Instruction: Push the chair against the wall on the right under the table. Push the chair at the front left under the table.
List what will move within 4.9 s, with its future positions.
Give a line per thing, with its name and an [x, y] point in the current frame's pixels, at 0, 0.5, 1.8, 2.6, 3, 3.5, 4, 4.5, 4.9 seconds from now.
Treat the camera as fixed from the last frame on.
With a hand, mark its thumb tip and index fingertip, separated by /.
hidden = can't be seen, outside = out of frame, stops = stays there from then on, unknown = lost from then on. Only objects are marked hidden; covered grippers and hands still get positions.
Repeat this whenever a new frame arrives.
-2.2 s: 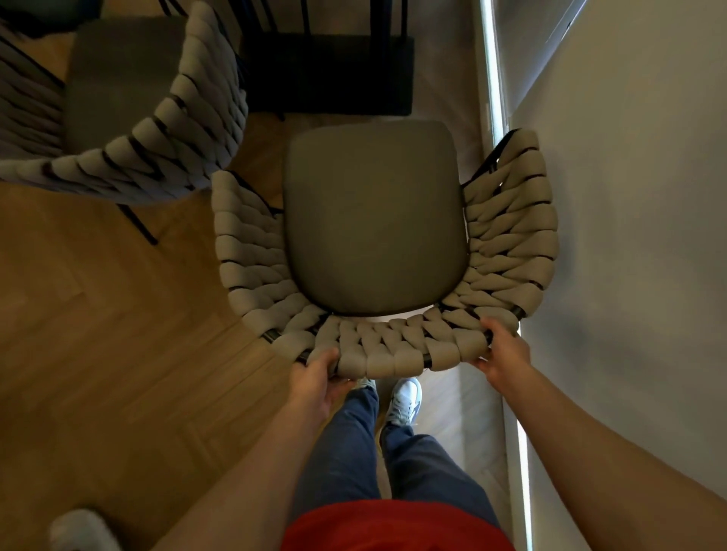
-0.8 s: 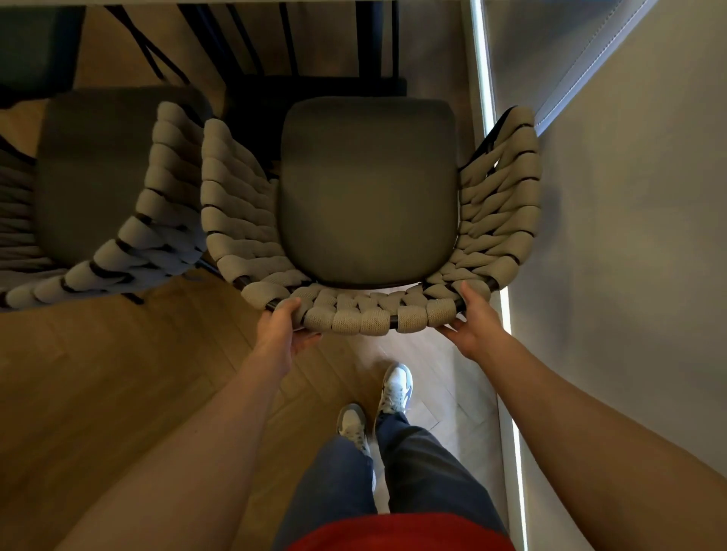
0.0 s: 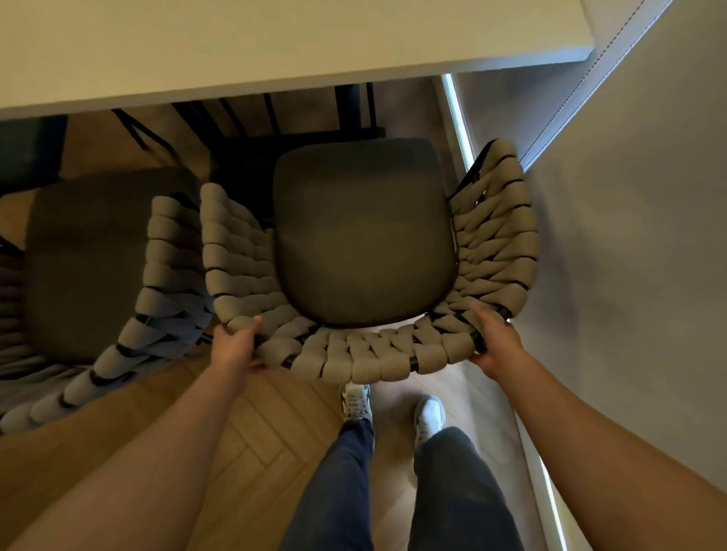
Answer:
olive-seat chair with woven back: [366, 247] [380, 250] [406, 244] [404, 249] [401, 243] [403, 243] [409, 237] stops
left hand: [260, 317]/[234, 324] [283, 333]/[263, 329] [323, 319]/[302, 315] [319, 326]/[298, 322] [317, 319]/[294, 316] [320, 319]/[297, 318] [338, 346]/[308, 349] [256, 395]/[259, 397] [104, 448]/[118, 446]
right hand: [468, 301]/[478, 309] [488, 322]/[503, 318] [529, 309]/[541, 301] [528, 318]/[542, 308] [524, 308]/[539, 300] [533, 304]/[540, 307] [521, 323]/[520, 329] [445, 362]/[454, 363] [295, 397]/[314, 396]

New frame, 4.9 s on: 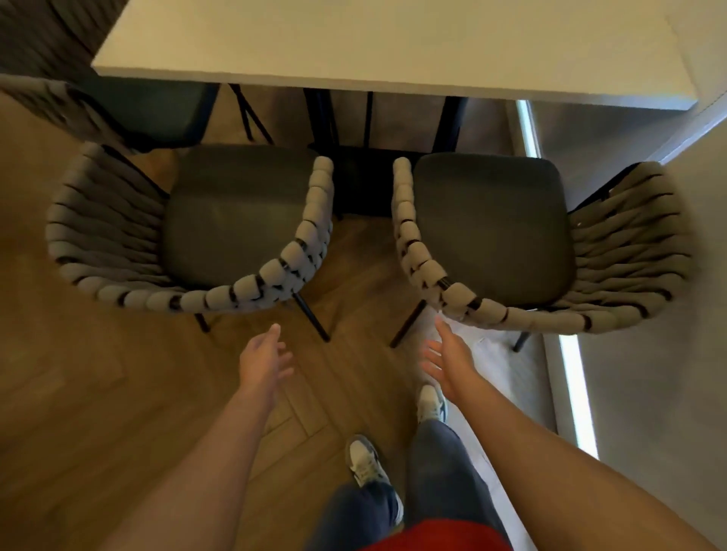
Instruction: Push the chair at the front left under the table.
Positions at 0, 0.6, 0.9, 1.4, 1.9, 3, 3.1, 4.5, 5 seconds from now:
olive-seat chair with woven back: [229, 227] [229, 227] [229, 227] [233, 226] [241, 229] [281, 241] [284, 238] [294, 233] [296, 235]
left hand: [276, 326]/[276, 333] [151, 304]/[159, 316] [104, 295]/[110, 314] [73, 254]/[59, 271] [81, 247]/[77, 253] [125, 262]/[121, 265] [128, 257]/[125, 261] [134, 240]/[128, 246] [132, 242]/[126, 245]
right hand: [436, 317]/[434, 330] [305, 273]/[321, 293] [257, 263]/[271, 280] [233, 262]/[264, 288] [234, 276]/[258, 288] [279, 289]/[297, 304] [283, 285]/[301, 298] [290, 271]/[307, 285] [292, 272]/[308, 285]

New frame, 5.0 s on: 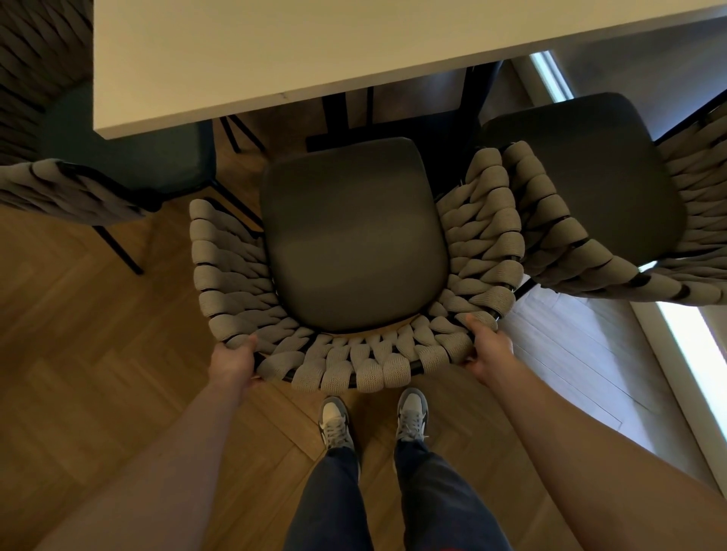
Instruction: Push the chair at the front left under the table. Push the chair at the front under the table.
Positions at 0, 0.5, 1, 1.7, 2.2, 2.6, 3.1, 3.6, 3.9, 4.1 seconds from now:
left hand: [255, 340]/[239, 343] [256, 344]/[243, 345] [249, 350]/[237, 350] [197, 347]/[201, 354] [34, 351]/[37, 358] outside outside outside outside outside
right hand: [461, 317]/[469, 322] [462, 318]/[470, 322] [472, 316]/[481, 326] [348, 301]/[347, 306] [124, 302]/[128, 305] [27, 243]/[28, 251] outside outside outside outside

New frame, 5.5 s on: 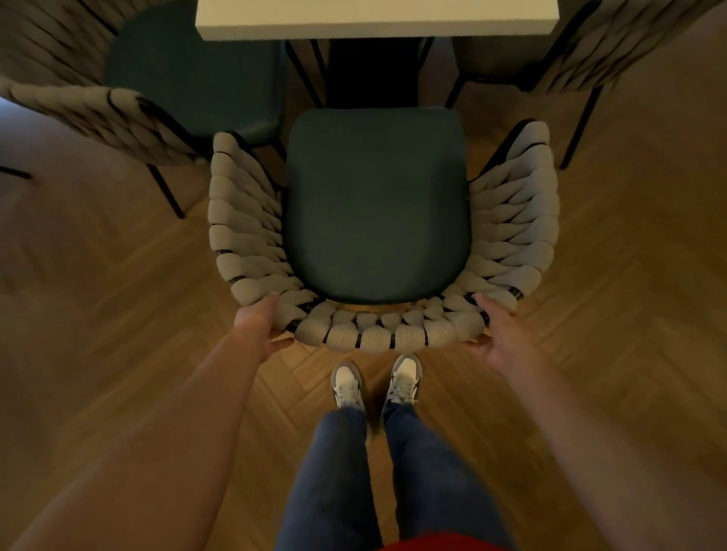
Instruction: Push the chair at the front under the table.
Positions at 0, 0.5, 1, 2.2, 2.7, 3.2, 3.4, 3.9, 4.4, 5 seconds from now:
left hand: [282, 293]/[274, 301] [287, 304]/[282, 308] [288, 304]/[283, 306] [278, 293]/[273, 296] [279, 304]/[275, 306] [278, 307]/[273, 310] [277, 307]/[270, 308] [272, 311]/[268, 312] [277, 316]/[274, 316] [279, 317]/[275, 317]
right hand: [471, 295]/[483, 300] [473, 306]/[493, 310] [473, 307]/[486, 307] [462, 294]/[482, 294] [468, 308]/[481, 309] [466, 321]/[485, 319] [464, 322]/[478, 321] [460, 324]/[474, 322] [466, 328]/[482, 326] [468, 328]/[483, 326]

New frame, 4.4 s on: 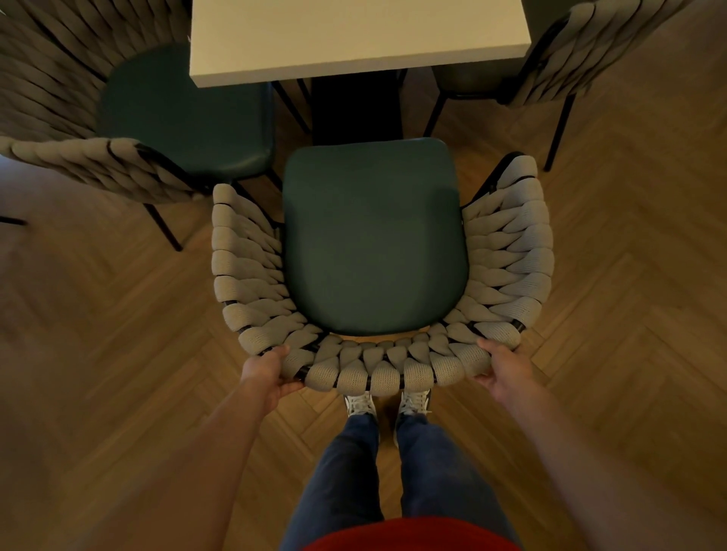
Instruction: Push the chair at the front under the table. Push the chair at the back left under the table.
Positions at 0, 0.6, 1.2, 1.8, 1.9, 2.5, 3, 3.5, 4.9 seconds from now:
left hand: [290, 347]/[287, 347] [292, 348]/[288, 348] [294, 348]/[293, 351] [270, 351]/[275, 358] [273, 349]/[280, 353] [149, 394]/[156, 397] outside outside outside
right hand: [474, 341]/[489, 338] [476, 341]/[490, 338] [481, 337]/[495, 337] [489, 316]/[488, 321] [464, 313]/[463, 317] [281, 341]/[278, 344] [121, 316]/[127, 322] outside [4, 119]/[24, 139]

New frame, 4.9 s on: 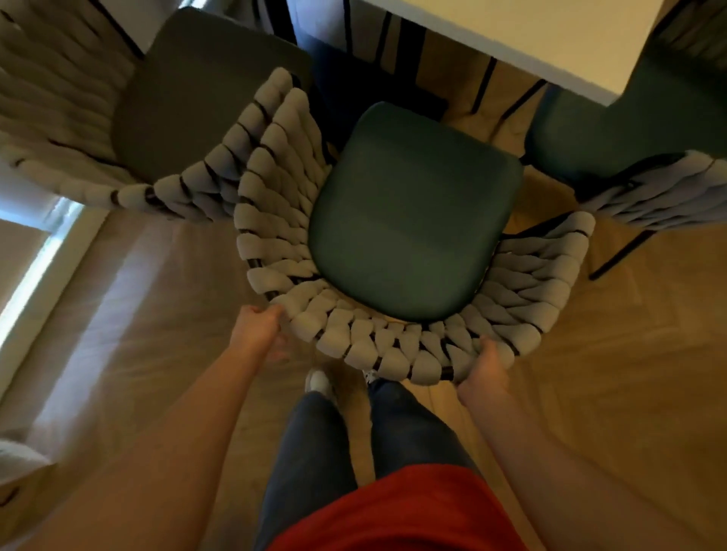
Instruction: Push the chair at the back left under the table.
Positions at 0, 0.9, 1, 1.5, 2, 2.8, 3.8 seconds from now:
olive-seat chair with woven back: [182, 108] [182, 108] [182, 108] [182, 108] [237, 136] [247, 143] [205, 130]
left hand: [280, 306]/[268, 312] [214, 277]/[218, 279] [191, 273]/[195, 276] [36, 192]/[47, 203] outside/[3, 126] [10, 99]/[20, 106] outside
right hand: [478, 334]/[472, 342] [343, 346]/[344, 353] [293, 339]/[299, 347] [168, 236]/[186, 246] [141, 167]/[176, 192] [141, 174]/[172, 186] [79, 151]/[117, 166]

